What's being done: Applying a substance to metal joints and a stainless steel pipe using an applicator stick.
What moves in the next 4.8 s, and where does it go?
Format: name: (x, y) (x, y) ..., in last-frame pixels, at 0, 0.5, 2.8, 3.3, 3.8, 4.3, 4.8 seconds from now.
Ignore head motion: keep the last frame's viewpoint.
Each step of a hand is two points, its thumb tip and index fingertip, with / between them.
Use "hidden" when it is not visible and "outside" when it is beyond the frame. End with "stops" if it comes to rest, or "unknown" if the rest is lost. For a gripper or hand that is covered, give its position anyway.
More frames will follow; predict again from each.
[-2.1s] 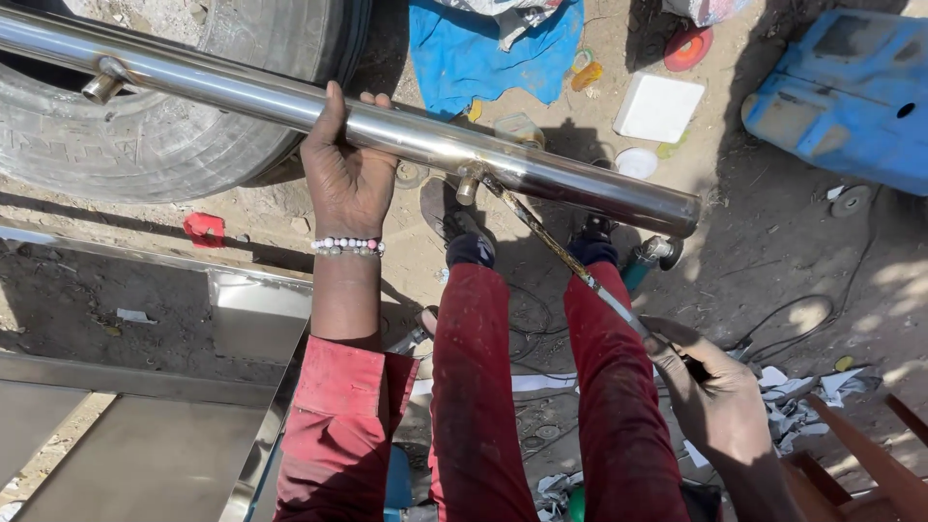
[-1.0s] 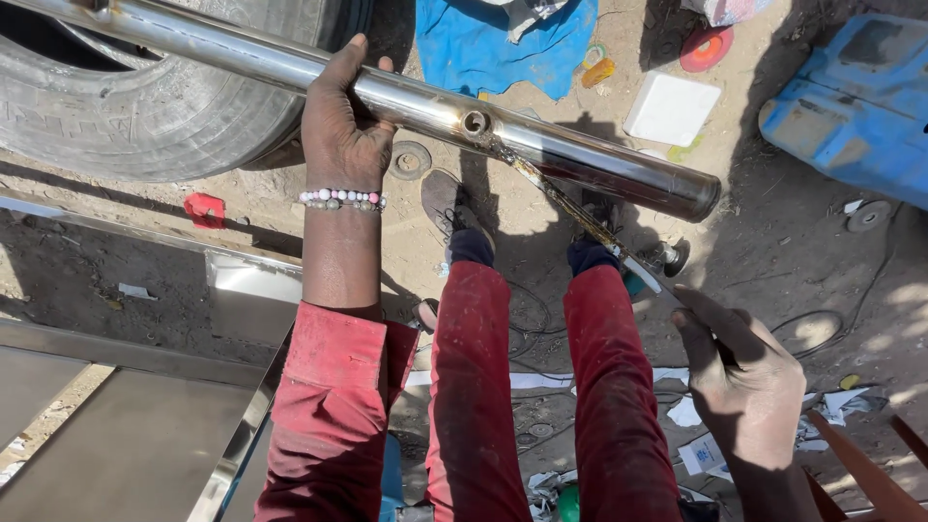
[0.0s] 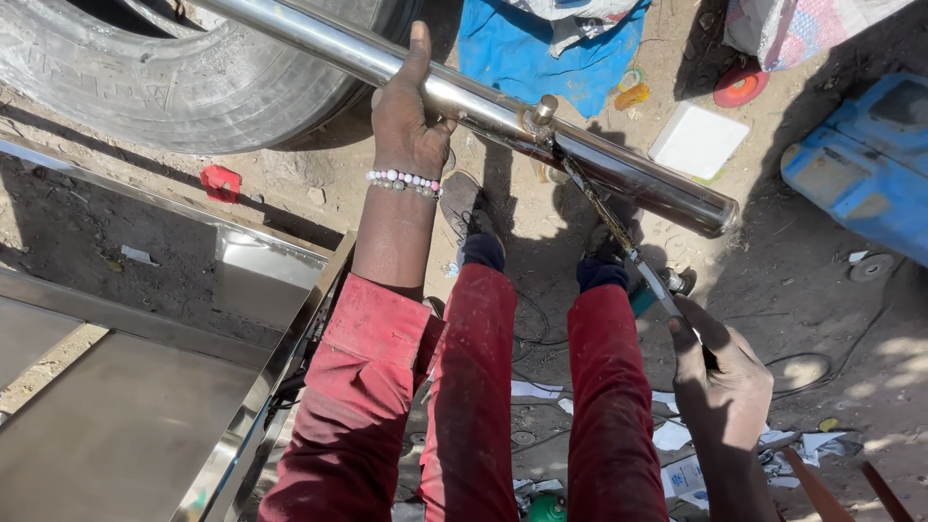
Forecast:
stainless steel pipe with welded stubs: (452, 94) (454, 100) (446, 120) (460, 104) (466, 96) (471, 98) (460, 106)
flat metal applicator stick: (625, 242) (601, 264) (713, 226) (665, 262) (651, 243) (632, 248) (631, 253)
left hand: (419, 25)/(408, 64) (423, 40)/(408, 73) (353, 56)/(406, 75) (350, 40)/(403, 50) (385, 27)/(402, 40) (409, 29)/(406, 40) (411, 38)/(411, 49)
right hand: (676, 329)/(679, 305) (646, 352)/(651, 349) (854, 275)/(841, 255) (770, 354)/(773, 320) (722, 346)/(719, 307) (699, 342)/(697, 317) (700, 354)/(705, 327)

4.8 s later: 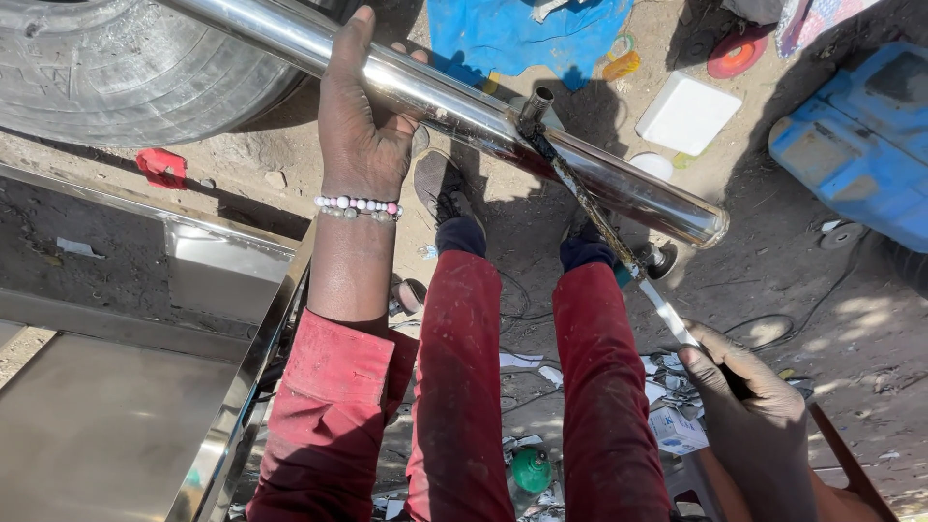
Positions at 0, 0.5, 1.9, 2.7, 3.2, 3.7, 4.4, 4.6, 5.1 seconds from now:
stainless steel pipe with welded stubs: (432, 96) (431, 103) (440, 116) (464, 153) (470, 173) (460, 192) stops
flat metal applicator stick: (621, 252) (628, 258) (488, 140) (526, 168) (545, 174) (543, 159) (514, 149) (528, 160) outside
left hand: (368, 14)/(369, 25) (342, 14)/(349, 27) (502, 125)/(474, 114) (507, 165)/(500, 122) (489, 206)/(494, 162) (474, 222)/(474, 169) (471, 218)/(478, 165) (467, 219)/(479, 169) (474, 213)/(481, 173)
right hand: (690, 361)/(695, 331) (701, 373)/(699, 346) (579, 211)/(569, 185) (632, 250)/(626, 225) (646, 221)/(641, 199) (643, 204)/(650, 179) (613, 194)/(598, 179) (629, 198)/(622, 171) outside

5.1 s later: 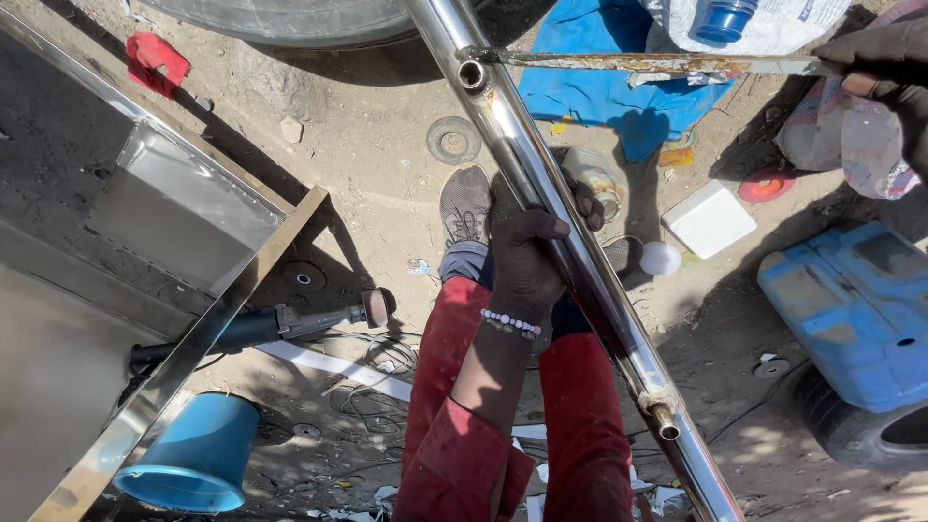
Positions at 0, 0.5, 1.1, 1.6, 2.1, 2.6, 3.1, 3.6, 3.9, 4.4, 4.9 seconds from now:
stainless steel pipe with welded stubs: (548, 196) (560, 200) (531, 188) (544, 191) (550, 203) (559, 194) (555, 185) (552, 192) (546, 205) (534, 225) (541, 222)
flat metal applicator stick: (674, 62) (672, 154) (756, 295) (672, 246) (695, 265) (717, 238) (648, 233) (635, 215) (618, 219) (637, 110) (663, 165)
left hand: (560, 231)/(578, 192) (595, 214)/(592, 195) (563, 213)/(566, 201) (571, 211)/(553, 182) (589, 211)/(550, 169) (604, 200)/(552, 187) (604, 199)/(555, 183) (599, 219)/(588, 207) (582, 222)/(579, 211) (552, 251)/(569, 218) (564, 246)/(571, 214)
right hand: (850, 76)/(830, 42) (791, 234)/(786, 202) (854, 378)/(859, 370) (682, 276)/(667, 271) (722, 287)/(702, 283) (801, 358)/(818, 327) (717, 310)/(714, 286) (704, 313)/(709, 299) (698, 312)/(697, 289) (756, 110)/(746, 91) (783, 211)/(774, 193)

